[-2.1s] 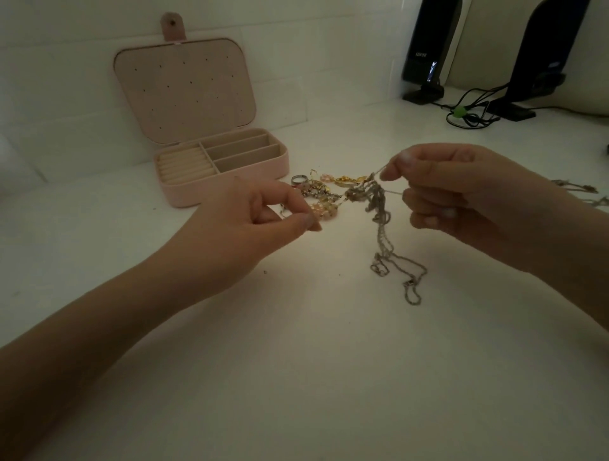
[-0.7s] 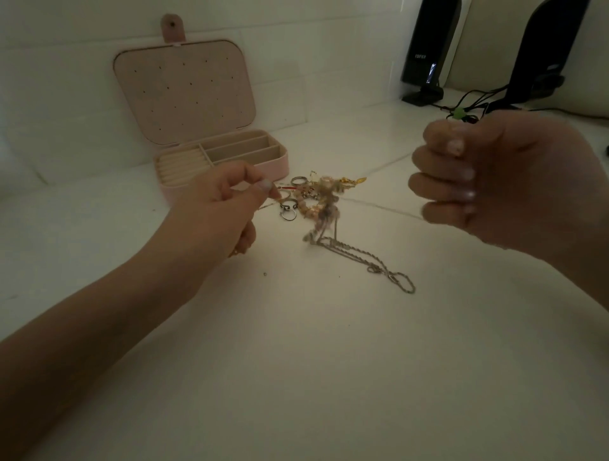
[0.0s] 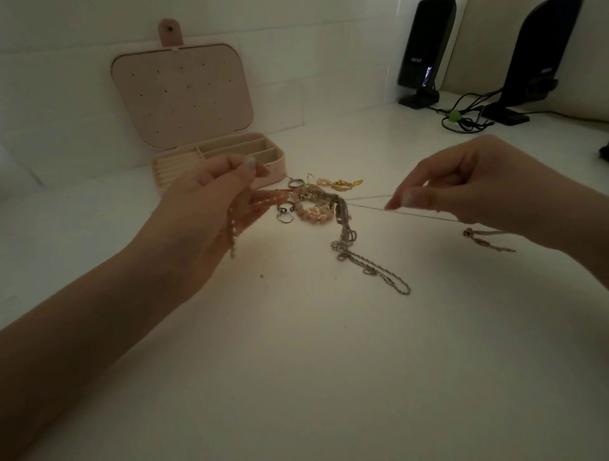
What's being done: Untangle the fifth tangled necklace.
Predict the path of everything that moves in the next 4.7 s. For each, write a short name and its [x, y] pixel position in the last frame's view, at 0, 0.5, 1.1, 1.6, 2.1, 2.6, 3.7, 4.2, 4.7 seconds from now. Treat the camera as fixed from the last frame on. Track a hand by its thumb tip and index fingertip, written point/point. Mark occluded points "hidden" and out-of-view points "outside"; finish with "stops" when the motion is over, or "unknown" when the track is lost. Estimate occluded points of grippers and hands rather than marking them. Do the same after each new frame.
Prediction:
tangled bunch of gold and silver necklaces: [338, 207] [327, 187] [331, 255] [332, 261] [324, 255] [322, 245] [338, 241] [331, 229] [333, 230]
silver twisted chain necklace: [366, 263] [349, 254] [363, 263] [365, 266] hidden hidden hidden hidden hidden
left hand: [254, 159]/[266, 170] [256, 170]/[253, 173] [312, 237]/[310, 230] [315, 255]/[310, 251] [317, 252]/[313, 251] [305, 201]/[307, 218] [295, 178]/[308, 203] [309, 191]/[344, 199] [317, 203]/[345, 194]
right hand: [402, 200]/[384, 204] [427, 138]/[436, 143] [395, 213]/[423, 206] [385, 226]/[350, 231] [306, 269]/[319, 250] [319, 239]/[329, 239] [335, 221]/[341, 223] [319, 217]/[340, 228] [346, 203]/[355, 213]

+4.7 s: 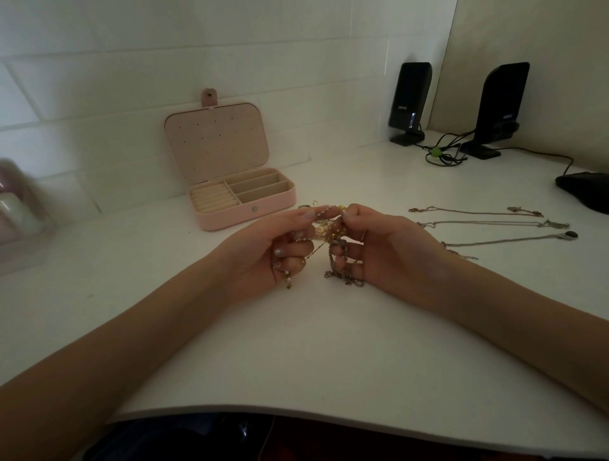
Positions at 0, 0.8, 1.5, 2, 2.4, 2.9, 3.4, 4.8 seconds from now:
tangled bunch of gold and silver necklaces: [333, 240] [333, 243] [366, 245] [370, 233] [379, 243] [363, 249] [329, 255] [352, 259]
left hand: [321, 220]/[341, 214] [320, 237]/[341, 220] [318, 225]/[344, 210] [323, 234]/[340, 219] [330, 244]/[328, 248] [288, 205]/[288, 209] [280, 195]/[279, 203] [279, 277]/[265, 277]
right hand: [342, 220]/[349, 227] [346, 218]/[327, 219] [362, 209]/[365, 216] [373, 190]/[355, 174] [371, 199]/[345, 181] [368, 212]/[347, 218] [352, 255]/[355, 247] [362, 264]/[363, 247]

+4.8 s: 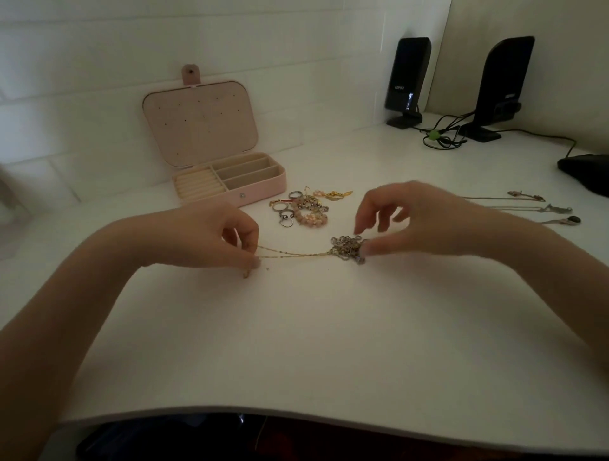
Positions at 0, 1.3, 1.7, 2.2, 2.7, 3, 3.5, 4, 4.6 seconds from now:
tangled bunch of gold and silver necklaces: [344, 248] [344, 244] [344, 237] [358, 226] [360, 229] [359, 229] [349, 240] [373, 240] [393, 241]
silver twisted chain necklace: hidden hidden hidden hidden [330, 213] [323, 217] [325, 215] [316, 194] [348, 199]
left hand: [266, 268]/[252, 268] [318, 234]/[311, 230] [347, 244]/[338, 233] [338, 253]/[336, 256] [349, 246]/[343, 237] [347, 234]/[350, 233] [325, 217]/[323, 229] [286, 173]/[294, 195] [291, 199]/[301, 208]
right hand: [355, 254]/[356, 236] [331, 226]/[321, 220] [339, 228]/[332, 207] [348, 212]/[330, 188] [349, 204]/[331, 184] [348, 202]/[328, 179] [344, 222]/[328, 201] [347, 215]/[334, 235] [360, 197]/[385, 226]

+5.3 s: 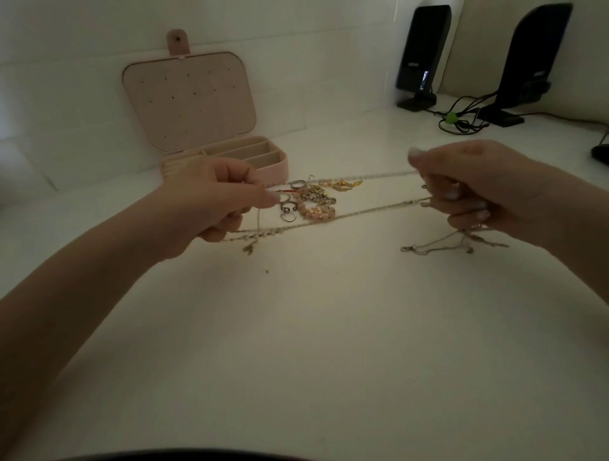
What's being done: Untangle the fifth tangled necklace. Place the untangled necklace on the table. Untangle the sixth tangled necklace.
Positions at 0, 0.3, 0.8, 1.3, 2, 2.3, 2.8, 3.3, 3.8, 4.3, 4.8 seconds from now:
tangled bunch of gold and silver necklaces: [447, 238] [398, 230] [384, 232] [384, 233] [406, 233] [414, 190] [417, 180] [443, 252] [443, 252] [454, 253] [435, 249]
silver twisted chain necklace: [362, 178] [355, 175] [365, 151] [362, 142] [475, 142] [501, 60] [539, 34] [506, 107] [437, 72] [412, 164] [323, 196]
left hand: [288, 220]/[252, 203] [283, 178]/[258, 208] [277, 176]/[283, 186] [271, 182]/[275, 183] [258, 220]/[254, 220] [246, 232]/[244, 232] [239, 237]/[238, 237] [295, 213]/[289, 172] [454, 131]/[475, 183] [409, 59]/[463, 80] [310, 125]/[349, 147]
right hand: [403, 160]/[432, 187] [416, 138]/[457, 178] [447, 115]/[472, 141] [444, 106]/[441, 133] outside outside outside outside outside [432, 182]/[406, 212] [485, 145]/[497, 188]

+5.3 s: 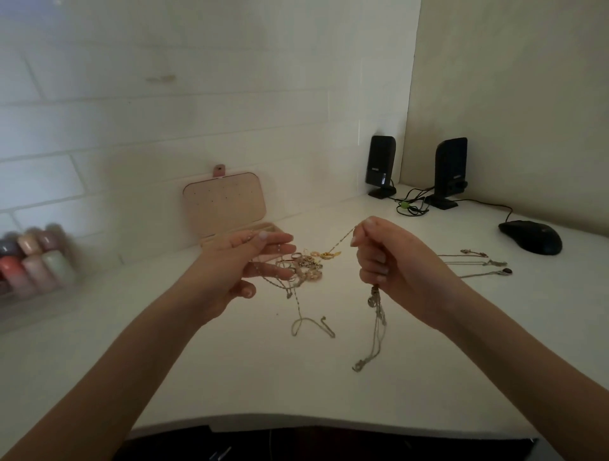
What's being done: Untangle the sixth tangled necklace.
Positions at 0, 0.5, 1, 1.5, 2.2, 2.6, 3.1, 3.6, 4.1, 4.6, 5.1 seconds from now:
tangled bunch of gold and silver necklaces: [375, 302] [372, 285] [395, 265] [377, 276] [246, 325] [254, 323] stops
silver twisted chain necklace: [283, 276] [301, 303] [215, 273] [184, 268] [197, 289] [250, 276] [343, 286] [456, 294] [457, 293] [434, 295] [470, 294]
left hand: [269, 232]/[292, 240] [315, 288]/[316, 284] [218, 235]/[226, 241] [189, 249]/[198, 255] [193, 220]/[206, 224] [222, 226]/[236, 234] [299, 283]/[299, 292] [428, 299]/[416, 299] [444, 296]/[441, 286] [426, 287]/[423, 283] [267, 319]/[277, 302]
right hand: [360, 225]/[353, 247] [372, 204]/[370, 226] [387, 191]/[382, 212] [358, 197]/[350, 216] [215, 238]/[213, 260] [226, 263]/[227, 246] [398, 251]/[390, 254] [529, 282]/[538, 281] [502, 267]/[494, 246] [485, 277]/[474, 259] [285, 328]/[284, 302]

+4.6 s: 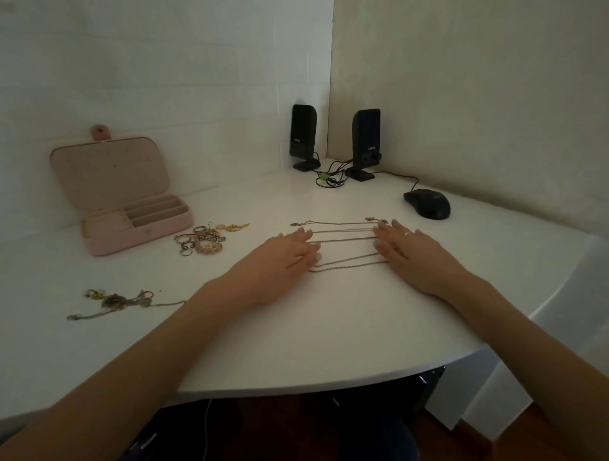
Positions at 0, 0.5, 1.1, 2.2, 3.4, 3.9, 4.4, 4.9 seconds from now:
tangled bunch of gold and silver necklaces: [119, 301] [119, 301] [114, 265] [139, 272] [121, 264] [125, 260] [122, 263] [115, 261]
silver twisted chain necklace: [347, 263] [379, 260] stops
left hand: [318, 252]/[321, 249] [144, 296]/[155, 278] [106, 241]/[108, 247] [112, 243]/[108, 248] [127, 258]/[122, 255] [132, 257]/[131, 259] [136, 261]/[130, 266] [119, 263]/[128, 267]
right hand: [377, 241]/[372, 225] [162, 305]/[168, 277] [143, 239]/[149, 241] [134, 258]/[137, 261] [135, 243]/[129, 244] [143, 234]/[146, 235] [144, 251]/[138, 256] [136, 253]/[129, 256]

